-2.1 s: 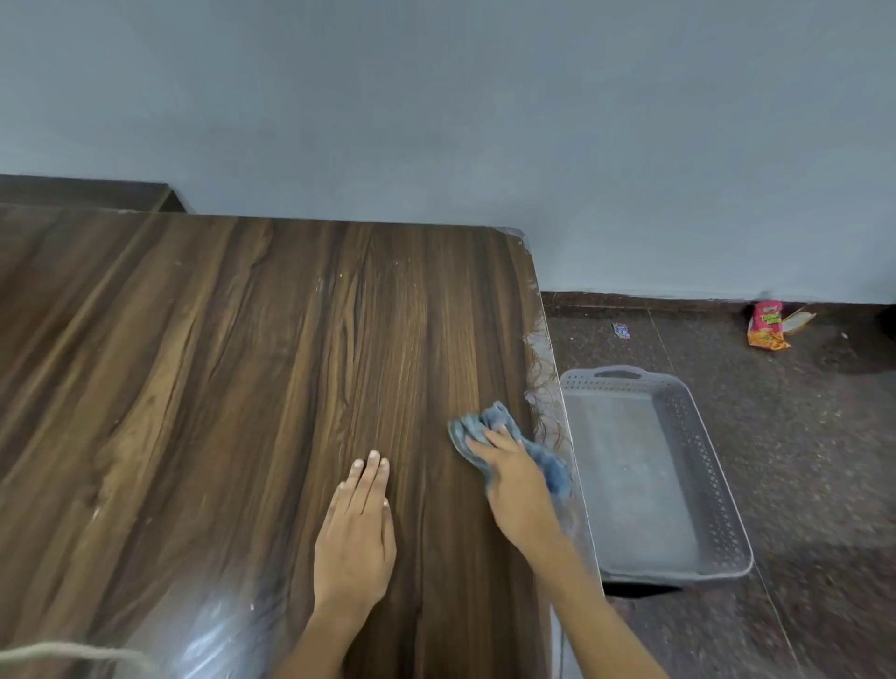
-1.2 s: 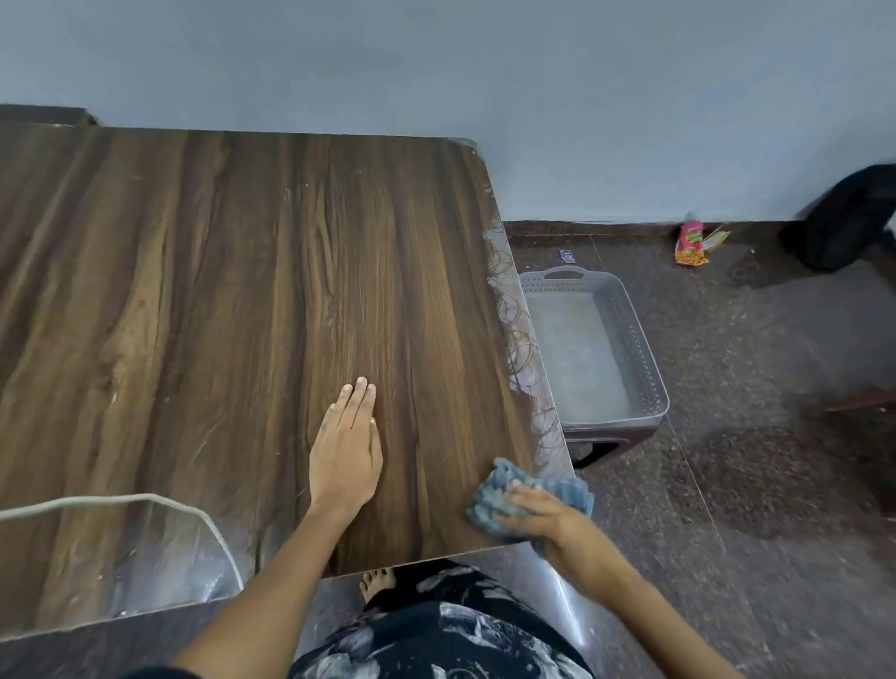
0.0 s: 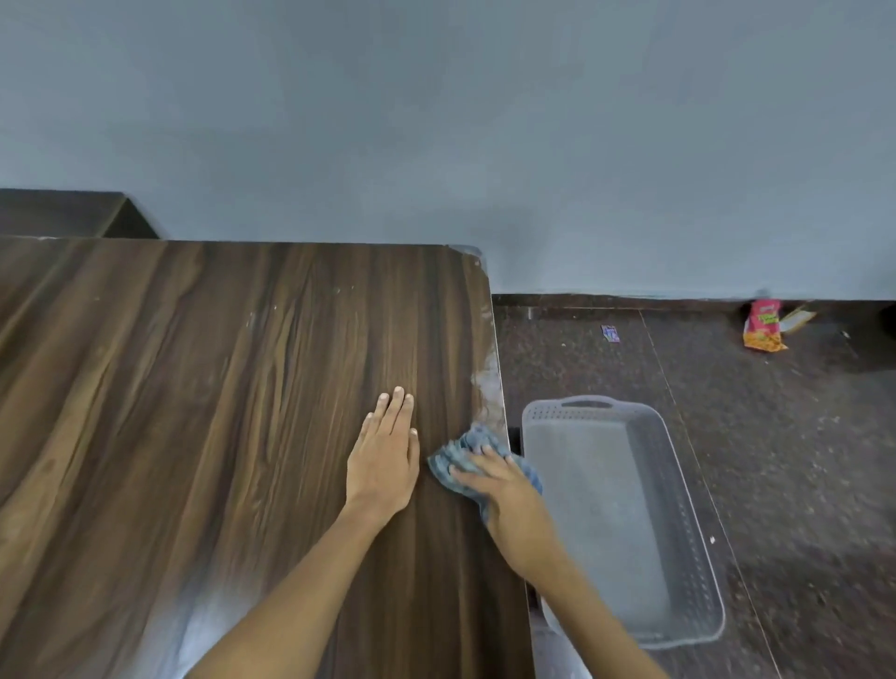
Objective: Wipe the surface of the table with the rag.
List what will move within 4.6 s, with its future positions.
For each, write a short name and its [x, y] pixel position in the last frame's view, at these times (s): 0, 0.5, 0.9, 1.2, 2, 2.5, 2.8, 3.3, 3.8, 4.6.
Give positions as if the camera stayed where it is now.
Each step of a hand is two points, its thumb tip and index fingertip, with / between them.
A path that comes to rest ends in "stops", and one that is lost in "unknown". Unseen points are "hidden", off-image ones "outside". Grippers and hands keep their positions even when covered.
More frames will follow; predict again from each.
blue checked rag: [480, 468] [461, 252] [459, 287] [469, 260] [474, 354] [487, 399] [427, 375] [436, 411] [441, 437] [483, 629]
left hand: [412, 423]/[405, 385] [411, 310]/[407, 282] [407, 310]/[399, 283] [405, 312]/[398, 285] [388, 331]/[380, 298] [380, 379]/[378, 343] [376, 413]/[375, 377] [366, 451]/[366, 418] [352, 503]/[350, 463] [335, 562]/[336, 514]
right hand: [478, 493]/[454, 462] [464, 270]/[444, 247] [444, 301]/[431, 274] [441, 262]/[442, 226] [449, 369]/[452, 332] [452, 433]/[465, 373] [398, 391]/[391, 355] [408, 428]/[397, 385] [407, 453]/[408, 400] [454, 668]/[451, 586]

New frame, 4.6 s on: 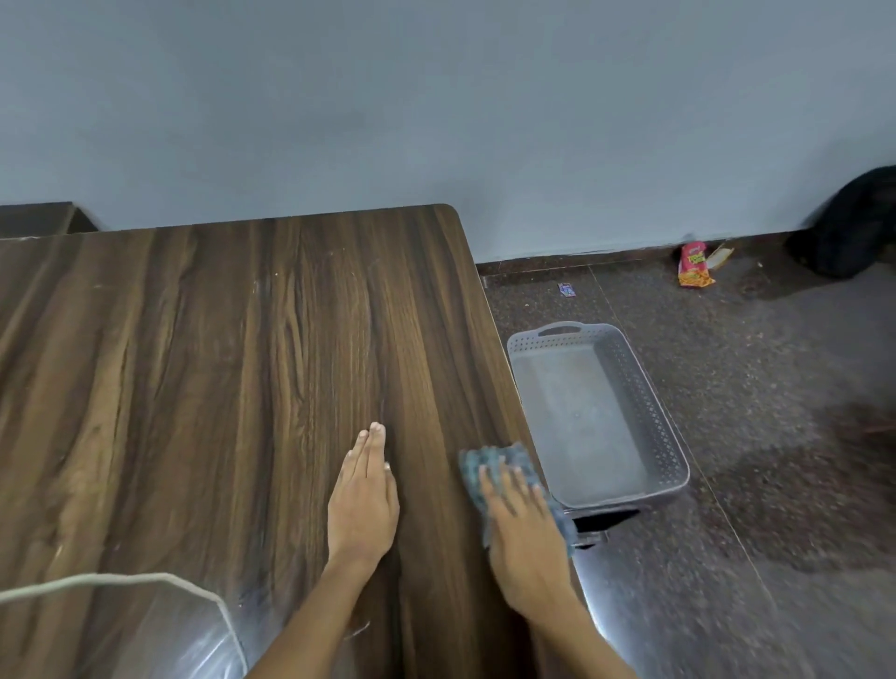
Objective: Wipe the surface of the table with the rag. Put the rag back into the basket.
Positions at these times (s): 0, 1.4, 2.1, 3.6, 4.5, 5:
blue checked rag: [512, 490] [548, 610] [290, 617] outside outside hidden
left hand: [380, 466]/[373, 429] [362, 612]/[359, 560] [129, 669]/[147, 606] outside outside unknown
right hand: [494, 525]/[481, 463] [509, 637]/[511, 575] [233, 640]/[255, 575] outside/[18, 660] outside unknown

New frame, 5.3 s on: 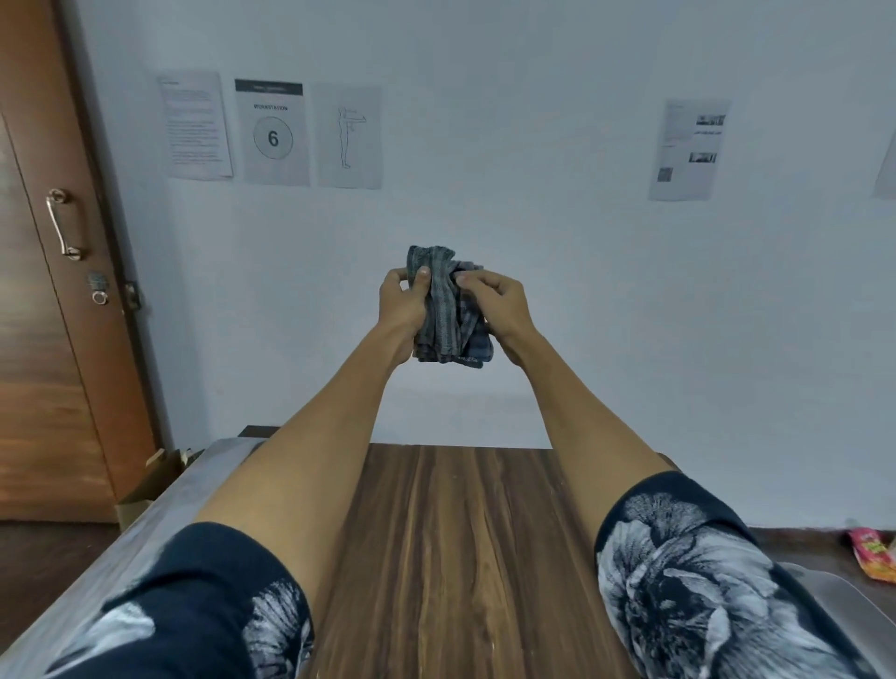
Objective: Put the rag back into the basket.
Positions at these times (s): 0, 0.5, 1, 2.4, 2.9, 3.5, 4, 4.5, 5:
blue checked rag: [448, 308] [457, 328] [453, 337] [745, 559] outside outside outside outside outside
left hand: [422, 267]/[422, 273] [442, 287]/[451, 296] [442, 299]/[446, 305] [753, 520]/[750, 523] outside outside outside/[884, 639] outside outside/[837, 656]
right hand: [456, 282]/[451, 284] [455, 298]/[455, 270] [466, 302]/[467, 318] [749, 539]/[740, 523] outside outside outside outside outside/[894, 675]

